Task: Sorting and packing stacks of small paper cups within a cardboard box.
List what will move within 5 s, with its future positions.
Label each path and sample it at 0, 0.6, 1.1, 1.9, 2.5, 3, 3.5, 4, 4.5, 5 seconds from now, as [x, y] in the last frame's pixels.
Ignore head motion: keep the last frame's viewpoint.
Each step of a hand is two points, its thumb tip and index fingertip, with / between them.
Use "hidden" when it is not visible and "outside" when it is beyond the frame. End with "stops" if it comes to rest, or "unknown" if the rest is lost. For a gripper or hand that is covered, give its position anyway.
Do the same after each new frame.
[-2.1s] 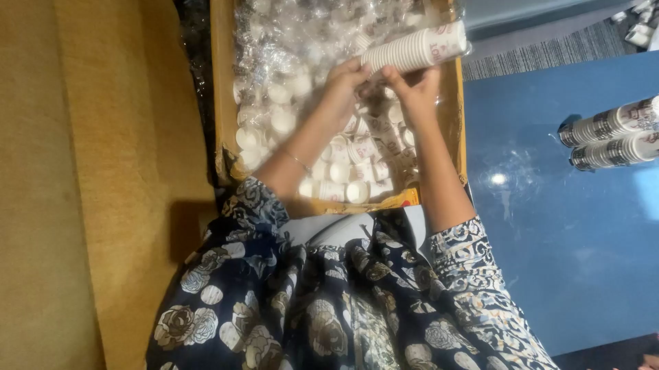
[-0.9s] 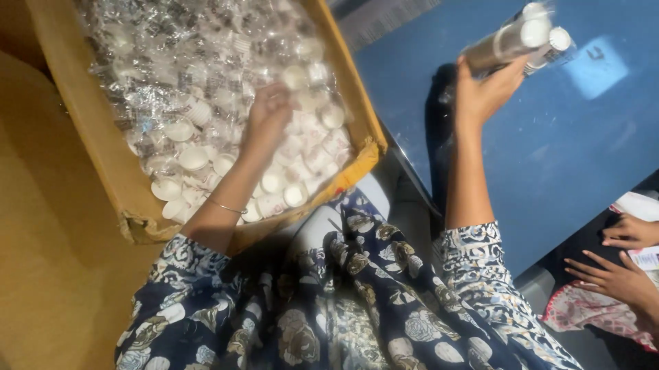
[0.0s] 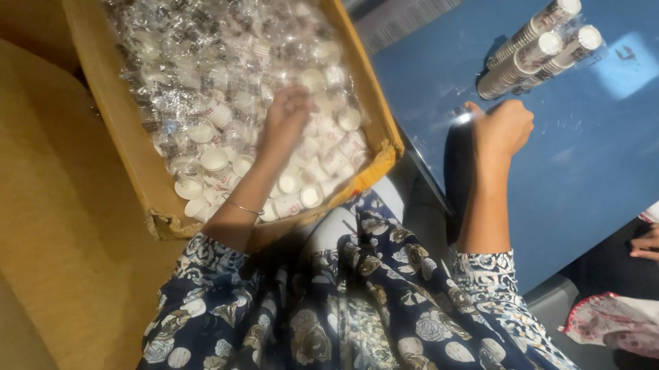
short stack of paper cups: hidden hidden hidden hidden hidden hidden hidden [224, 68] [218, 44] [192, 52]
left hand: [308, 107]/[308, 89] [263, 87]/[258, 70] [256, 85]/[243, 64] [129, 56]/[86, 46] [136, 73]/[116, 62] [137, 52]/[110, 42] [187, 60]/[175, 47] [210, 73]/[205, 56] [208, 51]/[212, 39] [192, 47]/[172, 38]
right hand: [467, 106]/[496, 119] [296, 67]/[288, 59] [286, 128]/[259, 78] [256, 156]/[249, 140] [250, 156]/[246, 145] [265, 136]/[267, 121] [270, 150]/[265, 147] [264, 97]/[253, 70] [226, 44]/[221, 35] [241, 61]/[235, 55]

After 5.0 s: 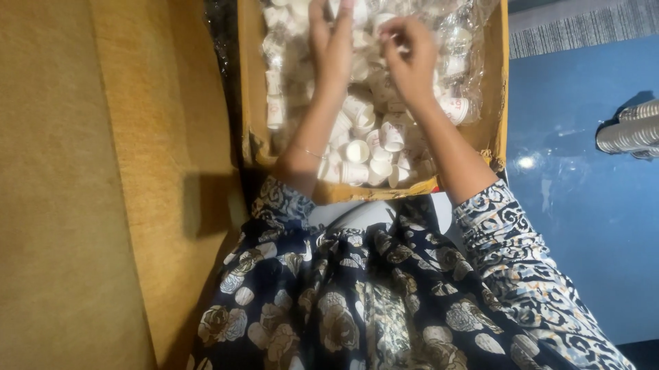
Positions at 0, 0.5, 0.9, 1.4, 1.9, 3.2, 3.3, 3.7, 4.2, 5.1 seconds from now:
short stack of paper cups: [345, 8] [374, 22] [374, 25] [374, 25] [367, 32] [366, 39] [371, 41] [379, 34] [349, 18] [377, 33]
small white paper cup: hidden hidden hidden [398, 53] [418, 26] [407, 33] [392, 41] hidden hidden hidden
left hand: [351, 3]/outside [376, 15]/[369, 4] [377, 20]/[370, 8] [377, 21]/[369, 9] [370, 26]/[364, 16] [356, 22]/[364, 19] [363, 23]/[371, 22] [383, 21]/[381, 18] [341, 5]/[337, 1] [381, 19]/[373, 13]
right hand: [388, 33]/[384, 25] [352, 92]/[354, 70] [331, 93]/[345, 84] [374, 66]/[383, 41] [414, 26]/[432, 0] [400, 42]/[412, 10] [393, 49]/[401, 11] [392, 47]/[394, 0] [363, 99]/[366, 71] [347, 68]/[351, 73]

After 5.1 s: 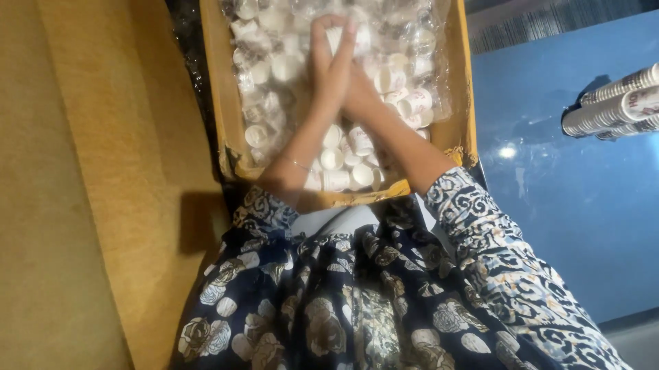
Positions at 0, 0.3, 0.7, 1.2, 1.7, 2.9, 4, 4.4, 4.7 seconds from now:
short stack of paper cups: [348, 39] [351, 43] [352, 47] [354, 49] [350, 47] [335, 33] [359, 41] [362, 33] [362, 31]
left hand: [351, 25]/[343, 20] [356, 28]/[349, 24] [357, 29]/[350, 26] [356, 31]/[351, 28] [351, 31]/[348, 27] [337, 22]/[330, 25] [357, 22]/[350, 20] [360, 19]/[347, 19] [364, 18]/[348, 18]
right hand: [323, 75]/[328, 79] [337, 74]/[343, 83] [355, 101]/[355, 98] [359, 95]/[359, 88] [362, 74]/[362, 73] [390, 31]/outside [375, 51]/[379, 51] [389, 37]/[385, 34] [407, 35]/[395, 25]

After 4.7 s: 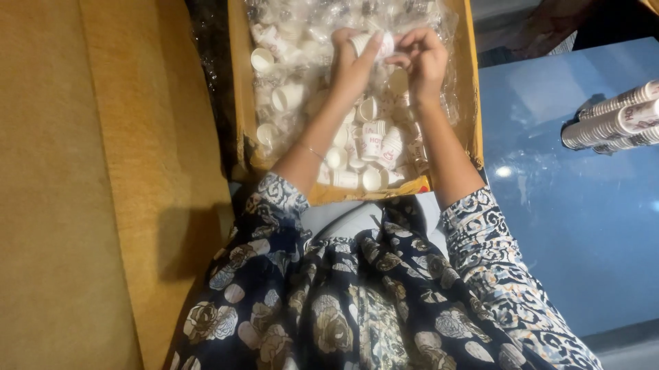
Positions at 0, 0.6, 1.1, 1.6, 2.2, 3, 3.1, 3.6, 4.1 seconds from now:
short stack of paper cups: [372, 45] [374, 60] [373, 64] [371, 54] [356, 45] [357, 48] [357, 49] [353, 50] [381, 58]
small white paper cup: hidden hidden hidden hidden hidden [394, 45] [385, 61] hidden hidden
left hand: [375, 33]/[359, 32] [372, 52]/[361, 47] [374, 57]/[363, 51] [364, 44]/[354, 43] [359, 33]/[345, 32] [362, 36]/[345, 37] [361, 35]/[346, 38] [354, 37]/[338, 38] [378, 46]/[378, 54]
right hand: [415, 52]/[404, 41] [394, 76]/[404, 72] [405, 60]/[417, 66] [387, 65]/[398, 59] [368, 109]/[379, 99] [400, 44]/[401, 28] [400, 46]/[398, 33] [370, 107]/[358, 89] [409, 45]/[399, 44]

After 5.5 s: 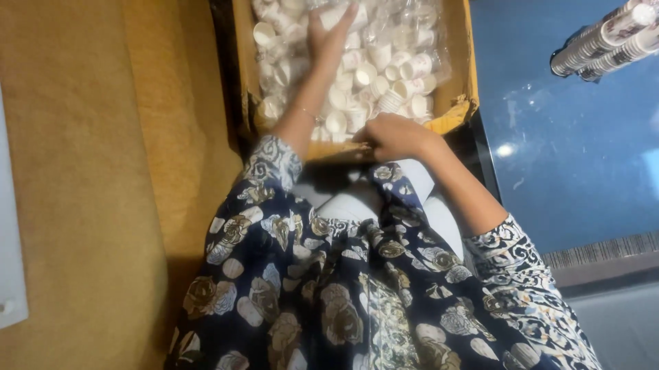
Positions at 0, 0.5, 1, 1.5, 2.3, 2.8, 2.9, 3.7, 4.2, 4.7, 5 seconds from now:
short stack of paper cups: [340, 15] [336, 33] [348, 26] [352, 30] [357, 36] [355, 34] [356, 29] [351, 28] [354, 31] [355, 32] [350, 29]
left hand: [356, 9]/[327, 11] [329, 8]/[318, 14] [345, 5]/[340, 16] [350, 8]/[346, 20] [358, 16]/[348, 23] [365, 20]/[346, 24] [366, 18]/[343, 20] [363, 16]/[341, 19] [365, 18]/[343, 20] [359, 15]/[341, 20] [359, 11]/[338, 18]
right hand: [370, 155]/[363, 150] [366, 50]/[364, 48] [368, 70]/[364, 66] [373, 75]/[373, 71] [390, 25]/[396, 33] [402, 28]/[394, 24] [396, 32]/[390, 28] [370, 62]/[373, 57] [385, 27]/[385, 32] [393, 33]/[386, 25] [371, 84]/[369, 81]

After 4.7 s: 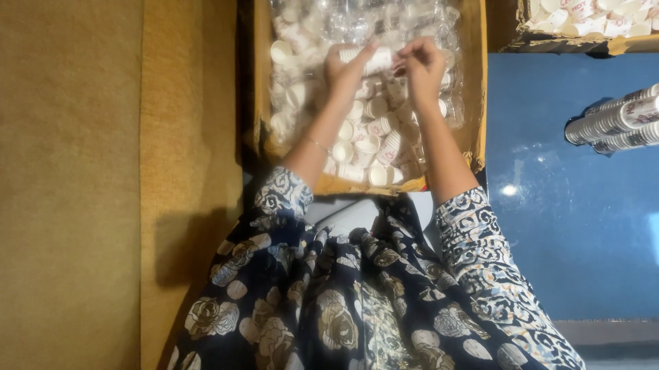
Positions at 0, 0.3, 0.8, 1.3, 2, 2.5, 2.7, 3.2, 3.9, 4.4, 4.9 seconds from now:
right hand: [405, 63]/[398, 55] [380, 109]/[378, 106] [376, 103]/[374, 100] [371, 108]/[372, 101] [384, 78]/[386, 80] [397, 64]/[399, 66] [392, 65]/[392, 65] [409, 63]/[406, 56] [383, 105]/[382, 101] [378, 106]/[381, 102] [377, 88]/[377, 84]

